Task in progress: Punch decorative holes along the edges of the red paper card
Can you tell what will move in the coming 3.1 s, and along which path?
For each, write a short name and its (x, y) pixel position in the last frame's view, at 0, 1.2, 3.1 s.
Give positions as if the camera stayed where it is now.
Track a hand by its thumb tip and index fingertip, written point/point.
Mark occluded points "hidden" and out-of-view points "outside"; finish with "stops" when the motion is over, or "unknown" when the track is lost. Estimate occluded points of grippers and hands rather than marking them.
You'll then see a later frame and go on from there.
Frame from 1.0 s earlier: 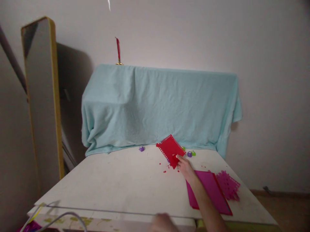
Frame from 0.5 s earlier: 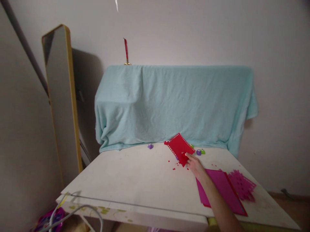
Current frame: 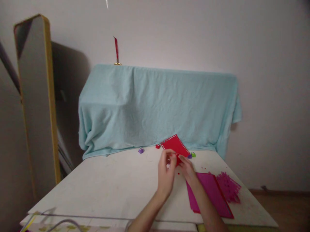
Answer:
red paper card with punched edges: (175, 147) (162, 148) hidden
left hand: (175, 159)/(176, 160) (168, 156)/(168, 167) unknown

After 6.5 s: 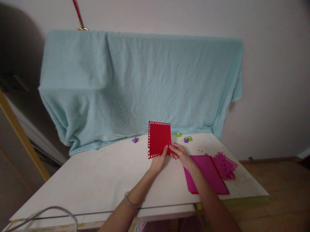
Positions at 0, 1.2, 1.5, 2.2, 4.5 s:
red paper card with punched edges: (159, 139) (157, 147) (158, 146) stops
left hand: (167, 148)/(169, 151) (172, 150)/(174, 151) (171, 148)/(175, 150) (167, 143)/(167, 152) (166, 144)/(170, 154)

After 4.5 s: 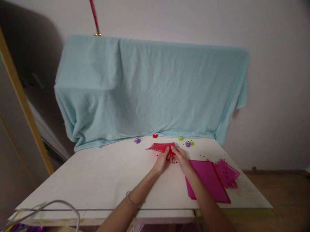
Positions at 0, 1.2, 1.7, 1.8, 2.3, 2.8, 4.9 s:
small red craft hole punch: (171, 152) (171, 152) (171, 151) (171, 151) (170, 152) (170, 152) (178, 149)
left hand: (168, 147)/(171, 157) (174, 153)/(173, 162) (174, 151)/(173, 162) (173, 151)/(173, 162) (166, 146)/(169, 158) (166, 145)/(168, 159) (169, 148)/(175, 152)
right hand: (172, 147)/(171, 152) (170, 150)/(172, 153) (170, 149)/(171, 153) (170, 149)/(170, 153) (170, 148)/(170, 152) (170, 147)/(169, 152) (180, 142)/(175, 151)

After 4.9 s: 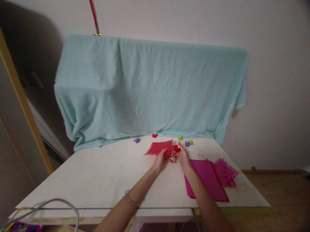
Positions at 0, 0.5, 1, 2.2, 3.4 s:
right hand: (179, 142)/(174, 150) (182, 142)/(176, 150) (181, 142)/(176, 150) (187, 141)/(181, 148) (184, 141)/(178, 149)

